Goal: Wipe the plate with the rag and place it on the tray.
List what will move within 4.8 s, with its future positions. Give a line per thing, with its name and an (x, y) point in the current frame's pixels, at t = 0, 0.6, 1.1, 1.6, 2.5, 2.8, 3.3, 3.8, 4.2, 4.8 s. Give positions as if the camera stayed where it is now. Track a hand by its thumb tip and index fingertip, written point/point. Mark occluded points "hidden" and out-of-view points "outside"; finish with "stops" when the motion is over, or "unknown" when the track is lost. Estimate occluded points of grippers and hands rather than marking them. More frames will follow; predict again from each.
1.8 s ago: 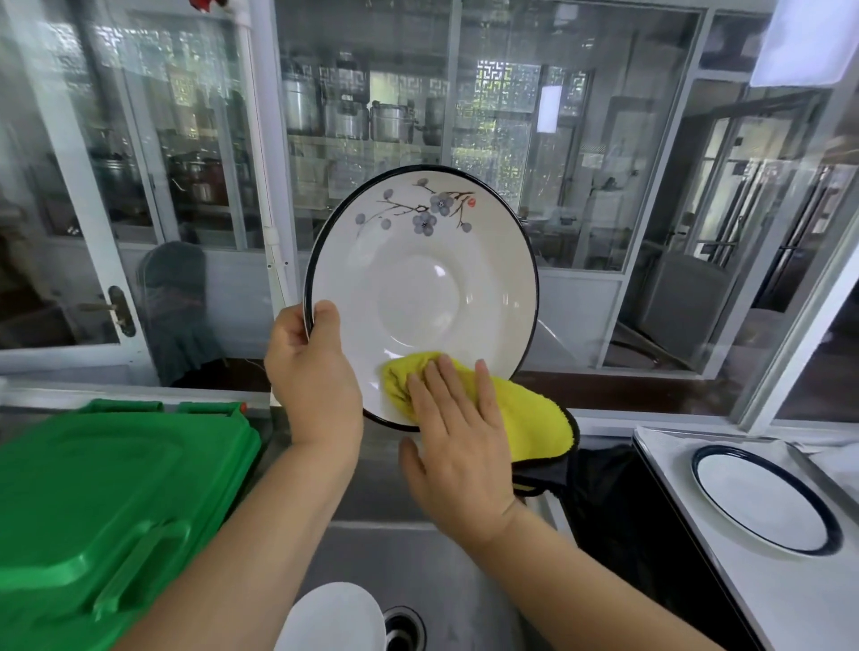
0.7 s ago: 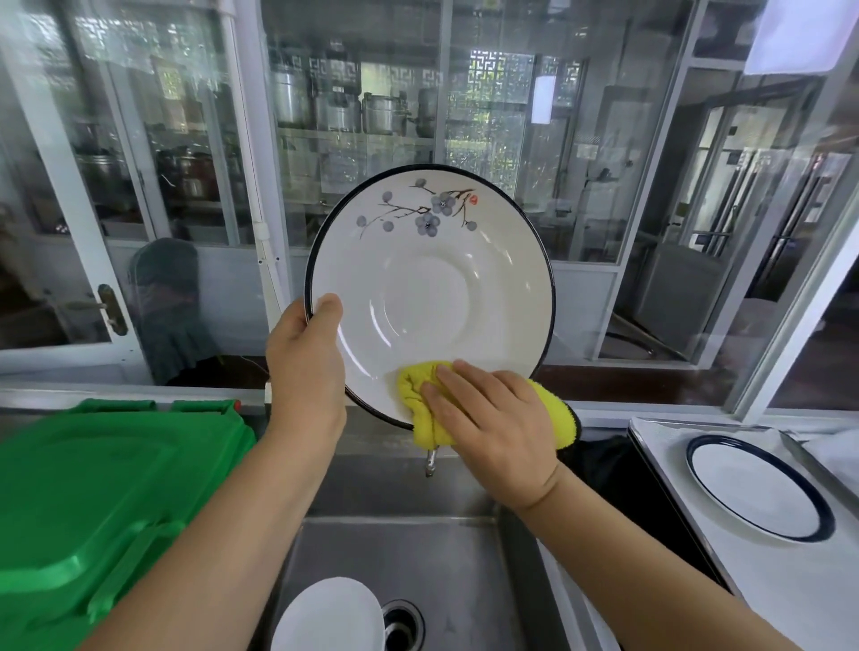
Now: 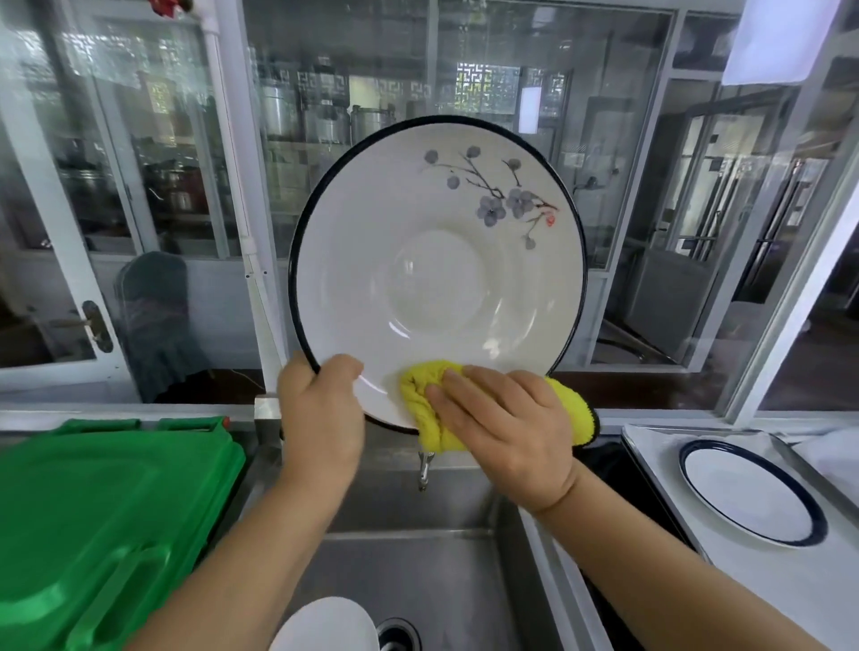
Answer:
white floral deep plate with black rim: (438, 274) (440, 293) (442, 283) (432, 328) (423, 310) (413, 331) (406, 383) (396, 389) (410, 390) (421, 486)
yellow rag with black trim: (490, 405) (487, 416) (493, 407) (522, 412) (497, 412) (464, 438) (487, 390) (458, 463) (450, 475) (491, 492)
left hand: (357, 362)/(368, 354) (368, 379)/(367, 336) (406, 377)/(383, 325) (332, 371)/(345, 359) (351, 348)/(352, 315) (332, 361)/(339, 344) (324, 370)/(343, 373) (307, 376)/(324, 390) (327, 385)/(340, 388) (415, 511)/(411, 454)
right hand: (453, 391)/(436, 379) (446, 407)/(432, 391) (453, 393)/(440, 380) (486, 402)/(464, 396) (458, 398)/(441, 389) (438, 439)/(406, 414) (471, 420)/(456, 372) (440, 454)/(404, 419) (425, 494)/(411, 454) (478, 509)/(474, 482)

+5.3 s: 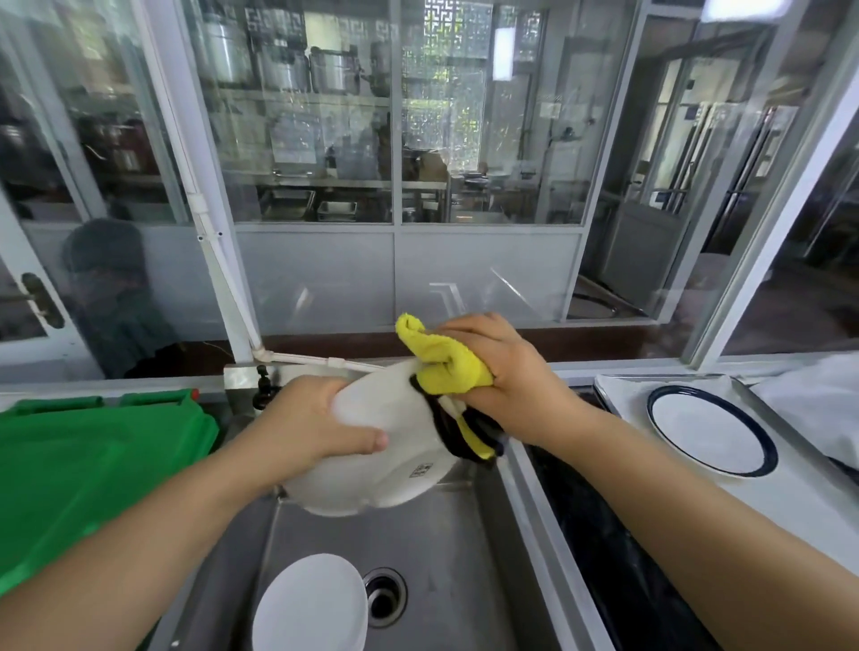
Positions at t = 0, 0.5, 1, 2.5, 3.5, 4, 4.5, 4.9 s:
white floral deep plate with black rim: (378, 443) (413, 406) (413, 396) (394, 349) (379, 332) (371, 337) (342, 383) (279, 380)
yellow rag with black trim: (450, 378) (460, 367) (461, 364) (432, 407) (431, 402) (471, 348) (423, 315) (400, 295)
left hand: (392, 450)/(380, 423) (402, 410)/(394, 373) (400, 386)/(388, 359) (347, 310)/(355, 321) (290, 314)/(337, 319) (272, 317)/(306, 311) (303, 347)/(317, 340) (251, 354)/(265, 344)
right hand: (449, 392)/(429, 338) (409, 386)/(405, 321) (407, 373)/(407, 320) (368, 438)/(364, 377) (363, 410)/(381, 352) (456, 348)/(463, 305) (340, 322)/(350, 265) (370, 266)/(362, 247)

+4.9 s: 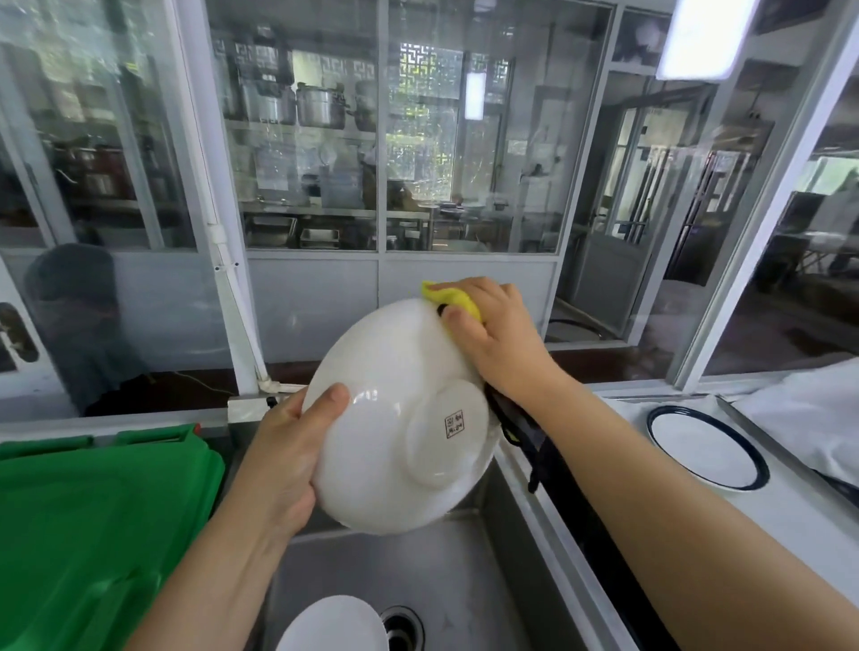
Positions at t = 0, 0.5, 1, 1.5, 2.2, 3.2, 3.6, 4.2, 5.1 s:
white floral deep plate with black rim: (401, 416) (422, 395) (575, 409) (745, 406) (706, 437) (708, 439) (683, 429) stops
yellow rag with black trim: (470, 329) (491, 443) (667, 429) outside outside (843, 505) (755, 466) (466, 570) (433, 614)
small plain white plate: (333, 631) (333, 631) (333, 631) (333, 631) (333, 631) (333, 631) (333, 631) (333, 631) outside
left hand: (342, 390)/(351, 379) (353, 367)/(369, 365) (570, 369)/(574, 376) (781, 406)/(752, 410) (730, 480)/(737, 468) (742, 489)/(724, 473) (636, 488)/(625, 500) outside outside
right hand: (445, 302)/(430, 284) (467, 451)/(491, 394) (653, 442)/(653, 405) (852, 479)/(850, 451) outside/(855, 479) (833, 501)/(824, 477) (749, 453)/(731, 434) (455, 555)/(447, 532) (422, 595)/(421, 576)

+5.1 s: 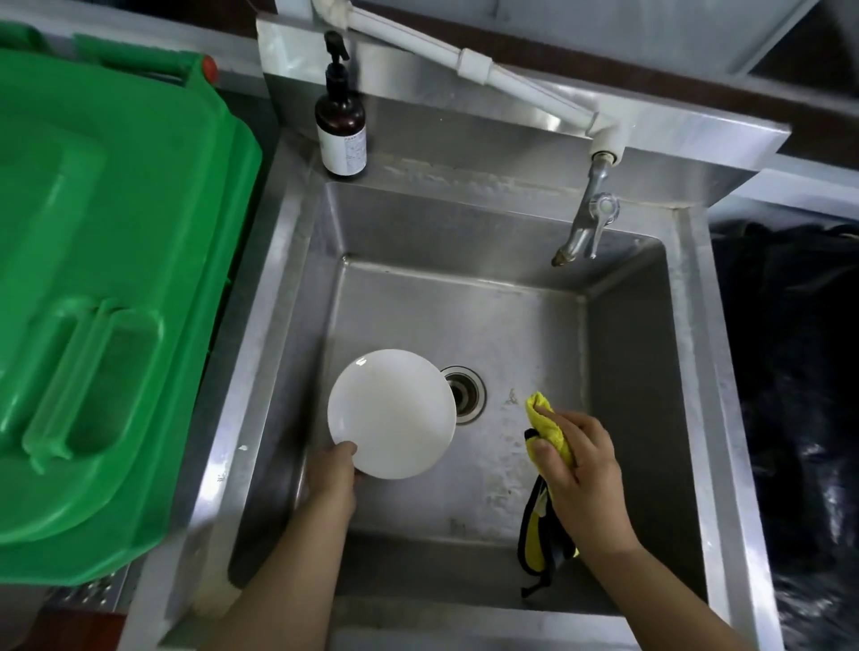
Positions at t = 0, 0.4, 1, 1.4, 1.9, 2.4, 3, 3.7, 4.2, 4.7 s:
yellow rag with black trim: (544, 470) (591, 483) (763, 485) hidden hidden hidden hidden hidden hidden hidden
small plain white plate: (392, 413) (392, 404) (473, 329) (703, 173) outside hidden hidden outside outside outside
left hand: (354, 447)/(344, 437) (359, 416)/(353, 414) (463, 366)/(450, 430) unknown
right hand: (534, 441)/(537, 414) (587, 448)/(590, 418) (755, 458)/(759, 405) unknown

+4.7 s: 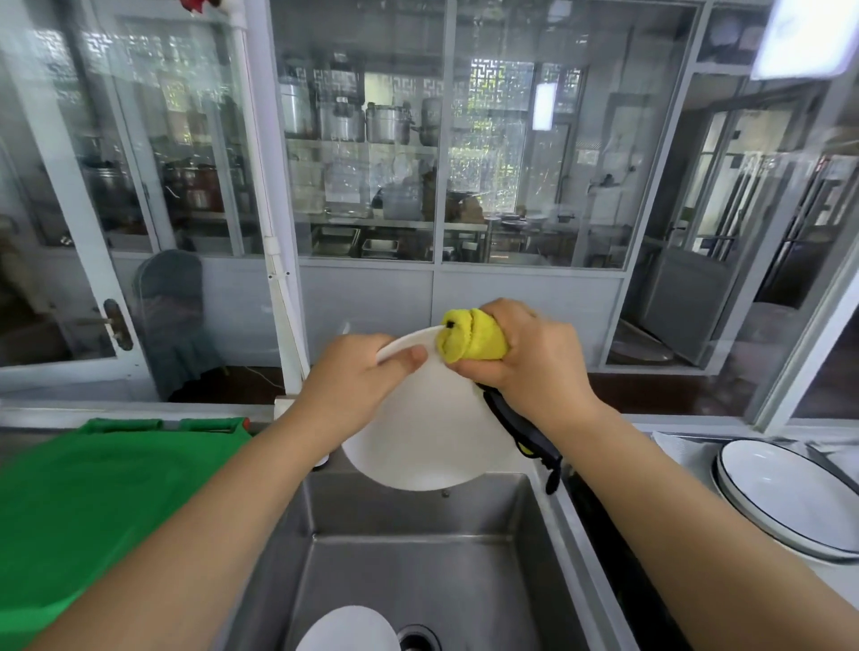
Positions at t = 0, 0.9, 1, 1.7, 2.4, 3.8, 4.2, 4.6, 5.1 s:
yellow rag with black trim: (483, 362) (500, 357) (512, 366) (467, 413) (514, 374) (489, 396) (469, 415) (478, 399) (465, 425)
small plain white plate: (429, 408) (441, 401) (436, 373) (436, 349) (425, 355) (435, 400) (431, 395) (422, 390) (419, 392)
left hand: (425, 345)/(409, 381) (404, 330)/(405, 372) (380, 313)/(394, 344) (357, 321)/(370, 340) (349, 319)/(365, 338) (395, 376)/(400, 372) (396, 360)/(406, 362) (383, 362)/(387, 360) (379, 356)/(386, 360)
right hand: (443, 356)/(472, 322) (463, 340)/(493, 313) (479, 329)/(514, 304) (382, 428)/(391, 366) (490, 352)/(514, 299) (460, 390)/(492, 341) (411, 429)/(413, 371) (465, 410)/(468, 359) (437, 450)/(429, 397)

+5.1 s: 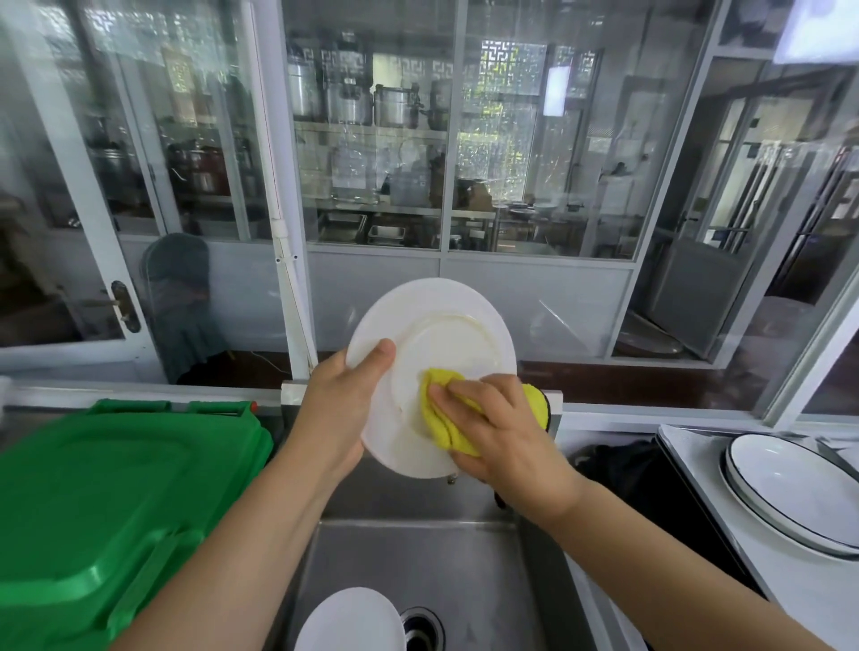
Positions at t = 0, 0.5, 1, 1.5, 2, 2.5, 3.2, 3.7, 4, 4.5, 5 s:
yellow rag with black trim: (476, 412) (486, 379) (529, 428) (497, 378) (544, 410) (510, 358) (468, 452) (466, 508) (567, 551) outside outside
small plain white plate: (431, 377) (449, 418) (457, 389) (455, 425) (466, 391) (458, 402) (426, 366) (446, 424) (527, 451) (798, 554) outside
left hand: (390, 340)/(397, 344) (453, 377)/(453, 374) (424, 384)/(433, 364) (464, 379)/(467, 372) (426, 365)/(434, 351) (427, 347)/(436, 343) (369, 348)/(387, 353) (393, 399)/(426, 407) (467, 413)/(488, 419) (765, 504)/(781, 511) outside
right hand: (447, 436)/(440, 383) (456, 344)/(449, 305) (514, 366)/(529, 332) (456, 376)/(462, 303) (520, 364)/(550, 303) (480, 356)/(493, 281) (422, 465)/(444, 391) (438, 521)/(414, 475) (579, 564)/(561, 513) outside outside

